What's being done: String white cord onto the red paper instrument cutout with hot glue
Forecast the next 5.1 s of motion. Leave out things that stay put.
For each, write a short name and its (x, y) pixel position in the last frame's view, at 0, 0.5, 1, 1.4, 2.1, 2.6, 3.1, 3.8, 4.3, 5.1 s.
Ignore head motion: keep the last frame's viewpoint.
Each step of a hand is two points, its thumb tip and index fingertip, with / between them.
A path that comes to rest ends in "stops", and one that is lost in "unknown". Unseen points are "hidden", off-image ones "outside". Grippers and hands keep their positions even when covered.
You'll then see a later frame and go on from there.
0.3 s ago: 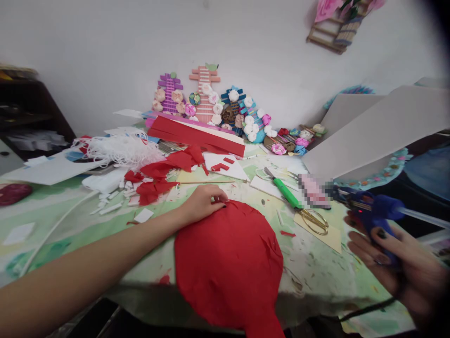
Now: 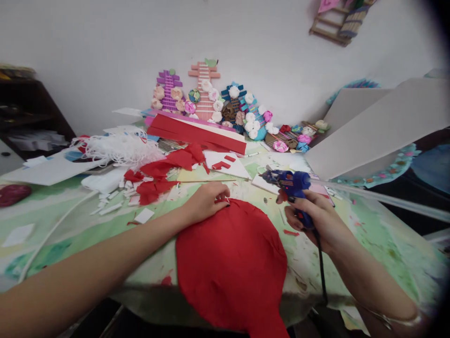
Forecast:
blue hot glue gun: (295, 190) (270, 194) (263, 201) (262, 201) (262, 201) (262, 202) (262, 202) (268, 201) (310, 217) (384, 246)
left hand: (229, 202)/(228, 200) (224, 198)/(228, 200) (223, 200)/(229, 197) (224, 199)/(229, 199) (224, 199)/(228, 199) (224, 199)/(229, 199) (221, 201)/(230, 202) (215, 194)/(219, 196) (222, 213)/(217, 202) (228, 208)/(219, 202)
right hand: (290, 201)/(286, 200) (265, 199)/(265, 204) (260, 208)/(261, 216) (258, 208)/(260, 216) (258, 209)/(261, 217) (259, 211)/(262, 218) (261, 212)/(264, 219) (266, 208)/(267, 216) unknown

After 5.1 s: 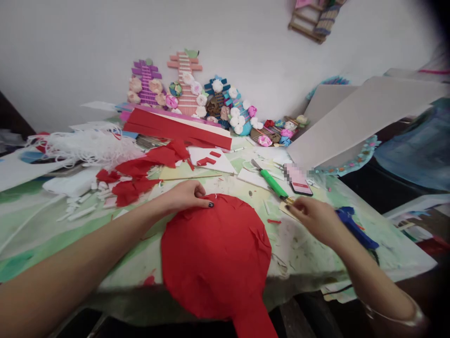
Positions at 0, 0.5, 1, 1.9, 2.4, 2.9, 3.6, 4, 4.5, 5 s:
red paper instrument cutout with white cord: (217, 255) (220, 260) (221, 259) (223, 262) stops
small white stick: hidden hidden (232, 191) (232, 200) (232, 198) (232, 201) (253, 172) (237, 187) (230, 194) (230, 198)
left hand: (213, 203)/(204, 198) (216, 215)/(210, 198) (220, 222)/(219, 205) (222, 224)/(221, 206) (222, 224)/(220, 206) (223, 225)/(221, 206) stops
right hand: (293, 207)/(296, 213) (261, 189)/(260, 192) (231, 188)/(228, 190) (238, 193)/(240, 196) (238, 192)/(240, 195) (236, 195)/(238, 198) (251, 175)/(248, 181) (235, 191)/(234, 190) (233, 191)/(229, 192) (231, 197)/(228, 199)

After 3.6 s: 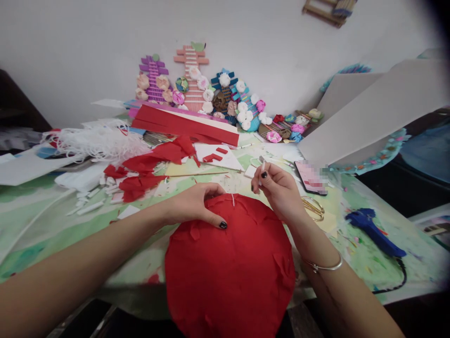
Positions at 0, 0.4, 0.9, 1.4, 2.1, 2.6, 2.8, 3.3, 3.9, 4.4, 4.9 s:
small white stick: (263, 168) (245, 185) (237, 192) (237, 196) (237, 199) (237, 201) (238, 201) (242, 198) (244, 200) (280, 165) hidden
left hand: (229, 224)/(227, 205) (230, 225)/(230, 203) (230, 225)/(231, 202) (230, 227)/(231, 203) (230, 228)/(231, 205) (229, 227)/(231, 204) (230, 226)/(231, 204) (230, 227)/(231, 205) (231, 226)/(231, 205) (233, 208)/(231, 206) (231, 201)/(229, 205)
right hand: (260, 171)/(257, 178) (242, 188)/(242, 187) (240, 189)/(236, 190) (239, 195)/(235, 198) (239, 200)/(236, 202) (240, 203)/(237, 206) (240, 202)/(236, 206) (247, 193)/(245, 194) (245, 194)/(244, 198) (276, 166)/(276, 171) (253, 188)/(253, 193)

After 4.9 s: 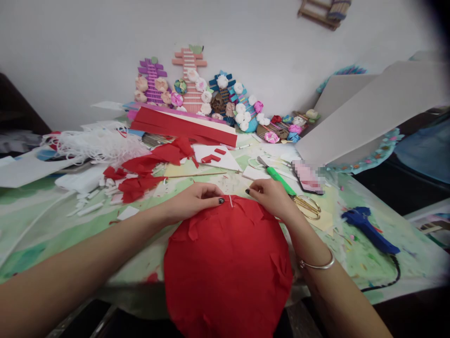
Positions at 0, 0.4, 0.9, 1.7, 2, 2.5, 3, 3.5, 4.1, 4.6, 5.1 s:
red paper instrument cutout with white cord: (228, 266) (224, 259) (187, 172) (229, 168) (224, 167) (218, 170) (216, 176) (216, 177) (216, 175) (213, 163) (229, 154)
left hand: (228, 201)/(226, 205) (222, 193)/(221, 196) (156, 135)/(158, 134) (215, 197)/(221, 198) (216, 195)/(220, 198) (219, 200)/(227, 202) (191, 166)/(187, 160) (191, 167)/(186, 162) (188, 165)/(187, 159) (215, 182)/(229, 169) (207, 169)/(210, 152)
right hand: (250, 188)/(250, 193) (259, 187)/(255, 187) (274, 178)/(271, 180) (236, 190)/(224, 198) (235, 189)/(224, 198) (238, 190)/(233, 182) (240, 194)/(239, 191) (249, 199)/(247, 197) (249, 197)/(249, 194) (241, 188)/(237, 176) (232, 177)/(231, 175)

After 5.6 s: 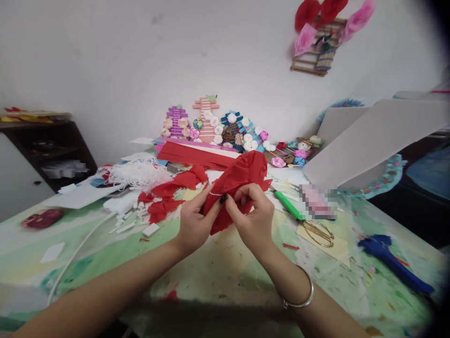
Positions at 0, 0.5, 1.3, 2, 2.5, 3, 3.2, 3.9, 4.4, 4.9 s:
left hand: (220, 199)/(223, 187) (215, 200)/(219, 187) (210, 194)/(211, 186) (212, 196)/(210, 187) (211, 203)/(212, 189) (211, 205)/(213, 188) (210, 203)/(212, 189) (210, 196)/(211, 185) (209, 193)/(208, 179) (206, 191)/(201, 174)
right hand: (231, 196)/(237, 205) (228, 197)/(235, 207) (226, 199)/(223, 201) (224, 200)/(213, 198) (223, 200)/(212, 198) (228, 201)/(217, 198) (230, 201)/(219, 196) (244, 198)/(245, 197) (280, 181)/(284, 196) (261, 194)/(262, 195)

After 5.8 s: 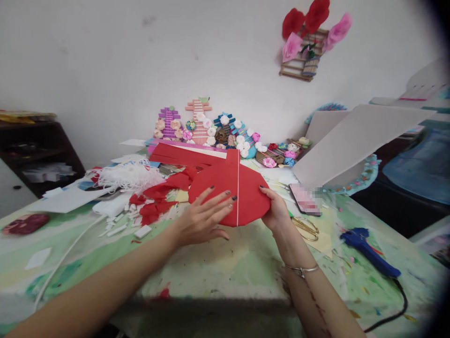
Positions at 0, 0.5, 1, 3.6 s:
red paper instrument cutout with white cord: (229, 192) (219, 201) (233, 188) (246, 221)
right hand: (259, 189)/(257, 185) (253, 195)/(247, 188) (259, 192)/(253, 187) (271, 208)/(268, 203)

